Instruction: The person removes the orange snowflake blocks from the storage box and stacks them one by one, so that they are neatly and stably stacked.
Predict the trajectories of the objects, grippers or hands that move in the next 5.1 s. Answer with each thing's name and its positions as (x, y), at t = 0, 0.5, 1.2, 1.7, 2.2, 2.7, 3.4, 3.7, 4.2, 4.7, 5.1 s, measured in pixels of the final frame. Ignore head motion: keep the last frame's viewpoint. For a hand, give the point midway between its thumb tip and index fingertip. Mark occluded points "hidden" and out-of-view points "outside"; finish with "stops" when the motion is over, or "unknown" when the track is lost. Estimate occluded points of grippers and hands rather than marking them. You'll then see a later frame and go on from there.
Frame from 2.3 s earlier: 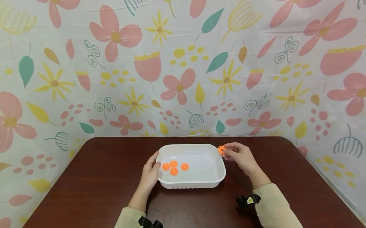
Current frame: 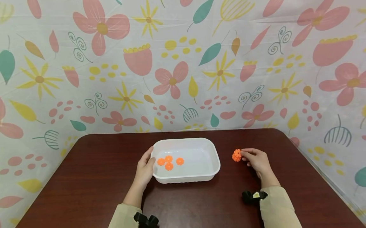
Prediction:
right hand: (247, 151) (247, 152) (247, 153) (246, 153) (241, 147) (227, 142) (209, 144) (201, 145) (191, 151) (187, 156) (188, 158)

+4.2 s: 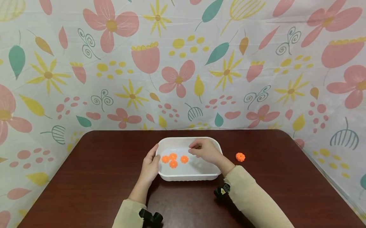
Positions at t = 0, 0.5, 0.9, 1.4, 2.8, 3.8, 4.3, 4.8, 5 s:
orange snowflake block: (184, 159) (184, 159) (186, 160) (186, 160) (189, 154) (203, 147) (209, 145) (219, 144) (222, 146)
right hand: (195, 149) (191, 154) (192, 157) (191, 161) (194, 152) (209, 145) (215, 142) (226, 142) (229, 143)

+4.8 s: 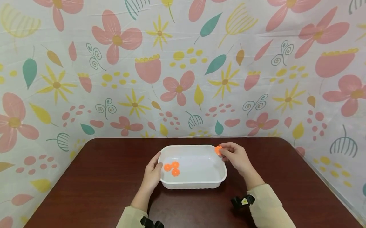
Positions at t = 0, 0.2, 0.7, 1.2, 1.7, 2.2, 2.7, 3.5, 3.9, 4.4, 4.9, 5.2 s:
orange snowflake block: (219, 150) (222, 152) (229, 151) (237, 154) (241, 157) (241, 160) (241, 161) stops
right hand: (225, 148) (229, 149) (237, 150) (244, 152) (250, 155) (250, 158) (250, 159) (251, 158) (251, 156) (248, 154) (235, 147) (225, 147)

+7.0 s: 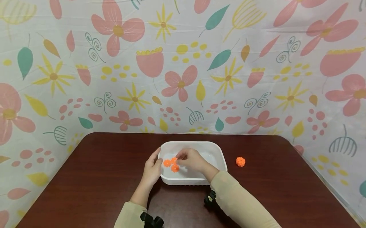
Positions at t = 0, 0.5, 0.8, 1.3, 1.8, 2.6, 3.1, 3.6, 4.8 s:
orange snowflake block: (175, 168) (174, 169) (175, 170) (177, 170) (179, 166) (187, 157) (194, 154) (202, 151) (229, 148)
right hand: (182, 160) (181, 167) (181, 170) (182, 170) (186, 163) (193, 155) (200, 153) (209, 150) (238, 146)

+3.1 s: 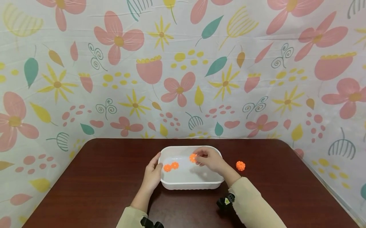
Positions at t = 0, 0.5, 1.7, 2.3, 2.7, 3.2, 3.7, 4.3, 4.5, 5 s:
orange snowflake block: (193, 158) (202, 155) (229, 151) (238, 152) (242, 154) (242, 159) (242, 161) (241, 163) stops
right hand: (200, 156) (208, 153) (236, 150) (245, 151) (250, 153) (250, 157) (251, 160) (250, 161) (250, 162) (251, 155)

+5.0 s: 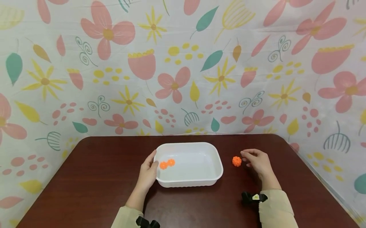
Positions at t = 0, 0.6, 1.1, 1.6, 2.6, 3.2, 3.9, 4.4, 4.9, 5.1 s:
right hand: (248, 151) (238, 146) (225, 143) (209, 145) (177, 151) (176, 156) (176, 161) (177, 166) (181, 162) (182, 158)

